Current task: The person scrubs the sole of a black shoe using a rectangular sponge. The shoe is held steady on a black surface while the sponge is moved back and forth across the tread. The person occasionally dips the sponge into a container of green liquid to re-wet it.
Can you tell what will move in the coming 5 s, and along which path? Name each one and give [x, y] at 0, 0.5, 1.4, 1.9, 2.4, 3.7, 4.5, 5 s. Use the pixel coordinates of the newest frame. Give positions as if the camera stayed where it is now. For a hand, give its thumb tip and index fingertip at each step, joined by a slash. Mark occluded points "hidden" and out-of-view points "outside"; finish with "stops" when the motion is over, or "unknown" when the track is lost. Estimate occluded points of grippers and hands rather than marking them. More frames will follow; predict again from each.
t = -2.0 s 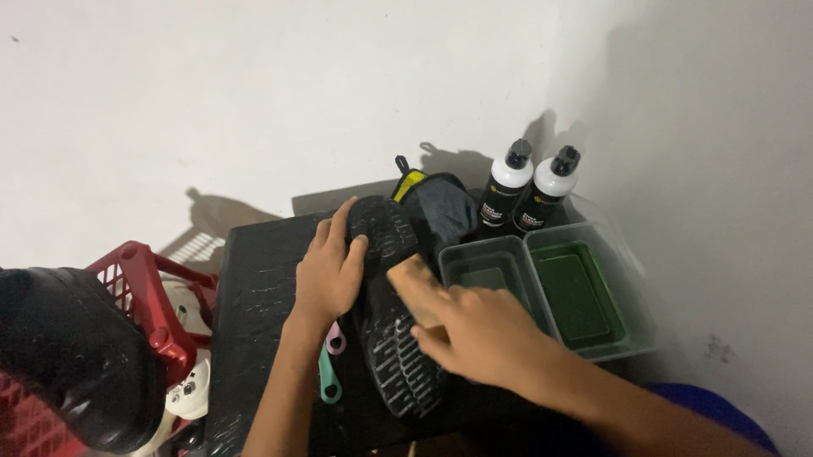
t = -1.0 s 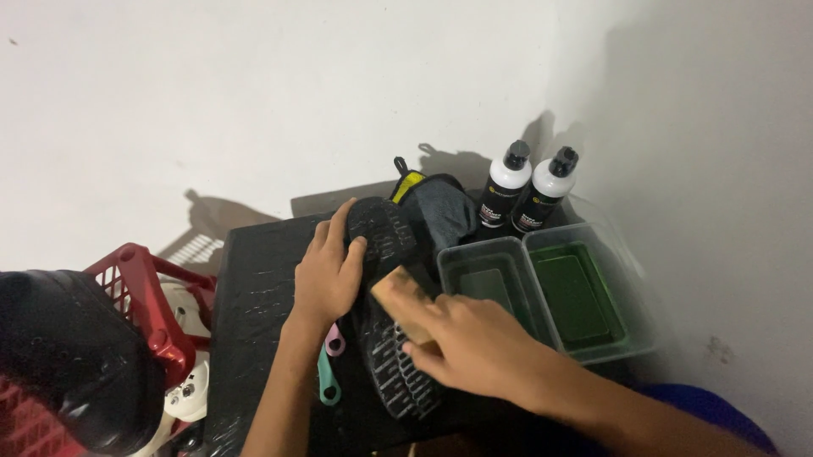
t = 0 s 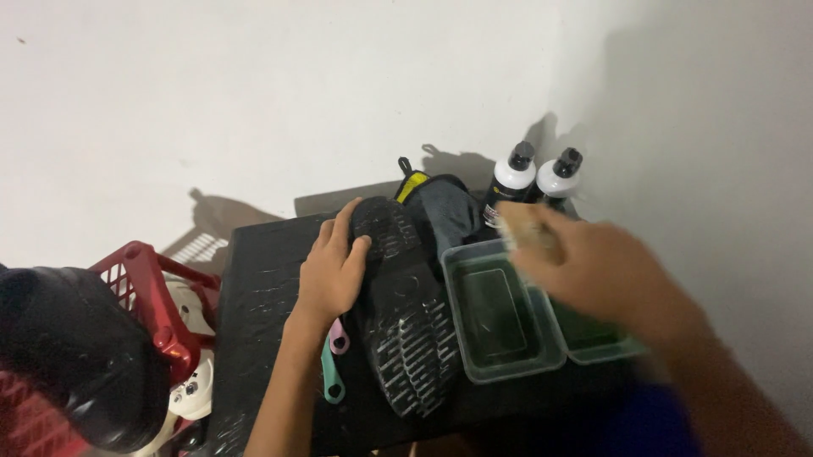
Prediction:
rectangular tan wooden scrub brush: [527, 235] [571, 270] [577, 265] [437, 304] [443, 281] [413, 293] [405, 276] [389, 303]
right hand: [515, 248]/[532, 205] [548, 264]/[579, 288] [552, 261]/[588, 275] [440, 338]/[421, 272] [440, 314]/[431, 262] [422, 325]/[402, 276] [427, 282]/[399, 267] [411, 318]/[383, 307]

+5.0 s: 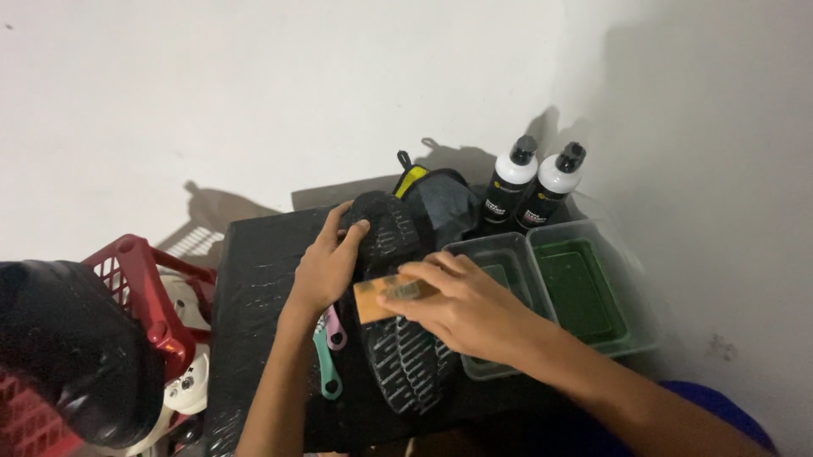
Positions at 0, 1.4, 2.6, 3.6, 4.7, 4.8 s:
rectangular tan wooden scrub brush: [390, 296] [411, 296] [401, 305] [414, 290] [411, 306] [407, 322]
left hand: [373, 219]/[357, 204] [370, 219]/[352, 204] [368, 219]/[355, 205] [368, 220]/[352, 205] [357, 221]/[353, 202] [369, 221]/[354, 206]
right hand: [412, 311]/[384, 300] [420, 320]/[402, 301] [413, 331]/[393, 308] [423, 317]/[406, 289] [419, 343]/[403, 293] [414, 349]/[398, 303]

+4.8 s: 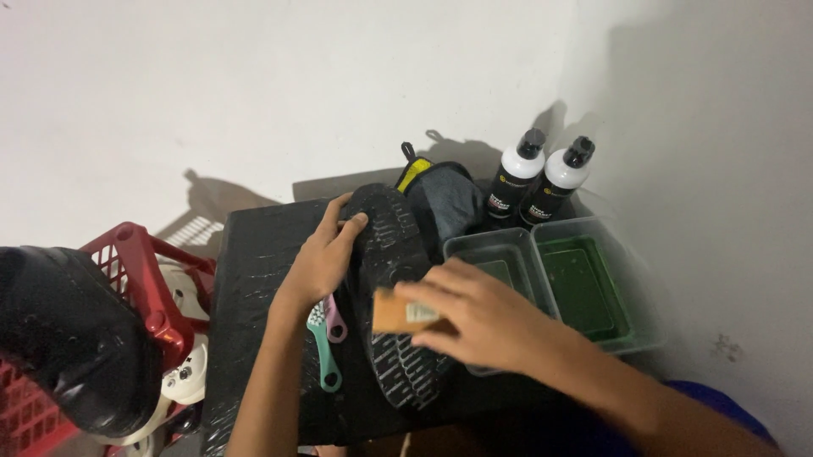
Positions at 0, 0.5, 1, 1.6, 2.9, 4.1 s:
rectangular tan wooden scrub brush: [409, 314] [400, 349] [400, 358] [417, 313] [418, 315] [405, 325]
right hand: [416, 341]/[400, 295] [418, 379]/[387, 331] [422, 382]/[385, 340] [434, 341]/[403, 295] [435, 344]/[403, 297] [415, 358]/[397, 305]

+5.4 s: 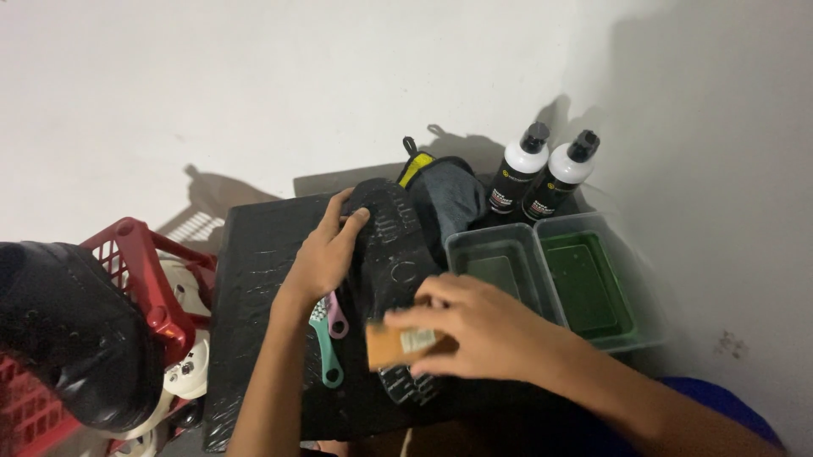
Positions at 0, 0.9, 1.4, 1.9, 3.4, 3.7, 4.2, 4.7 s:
rectangular tan wooden scrub brush: [404, 341] [406, 327] [417, 313] [423, 303] [409, 337] [424, 313] [422, 321] [414, 331]
right hand: [420, 371]/[390, 321] [420, 358]/[395, 307] [420, 351]/[417, 291] [419, 339]/[403, 267] [400, 375]/[384, 303] [413, 347]/[403, 275] [411, 358]/[399, 288] [406, 371]/[391, 301]

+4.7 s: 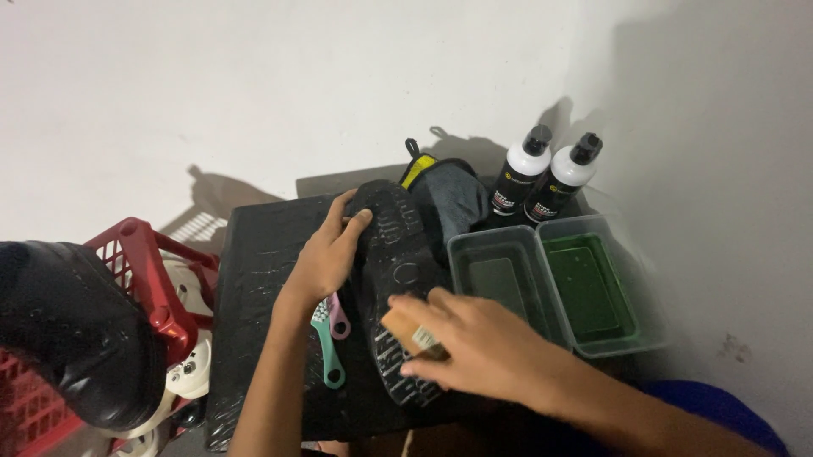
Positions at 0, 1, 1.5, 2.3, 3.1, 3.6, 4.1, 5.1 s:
rectangular tan wooden scrub brush: [414, 333] [405, 357] [407, 357] [418, 331] [421, 327] [422, 326] [419, 331] [418, 332]
right hand: [407, 372]/[391, 302] [403, 397]/[379, 329] [405, 398]/[379, 329] [412, 372]/[394, 301] [415, 363]/[399, 297] [416, 364]/[399, 295] [415, 370]/[396, 300] [413, 375]/[395, 307]

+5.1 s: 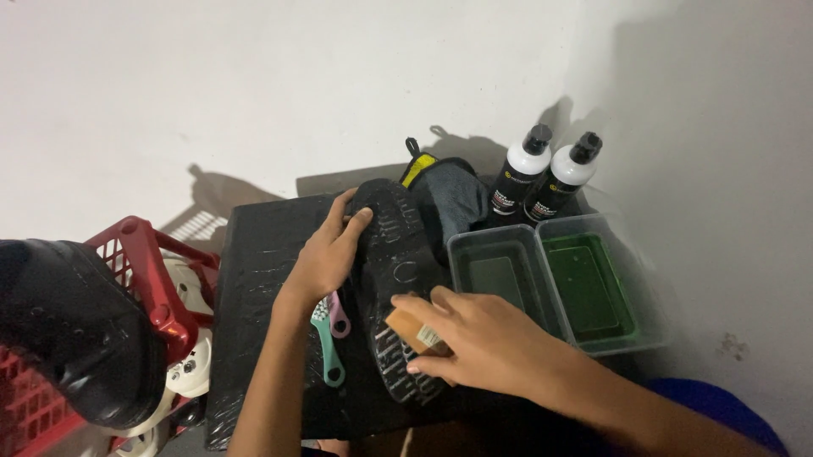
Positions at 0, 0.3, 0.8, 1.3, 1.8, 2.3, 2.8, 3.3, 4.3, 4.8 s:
rectangular tan wooden scrub brush: [418, 331] [411, 356] [412, 351] [414, 344] [415, 343] [417, 341] [420, 338] [417, 345] [420, 336] [418, 343]
right hand: [412, 374]/[394, 306] [409, 400]/[384, 329] [410, 392]/[386, 324] [409, 386]/[390, 315] [412, 385]/[389, 316] [413, 383]/[391, 313] [415, 378]/[397, 307] [413, 385]/[391, 317] [415, 374]/[397, 306] [412, 384]/[393, 314]

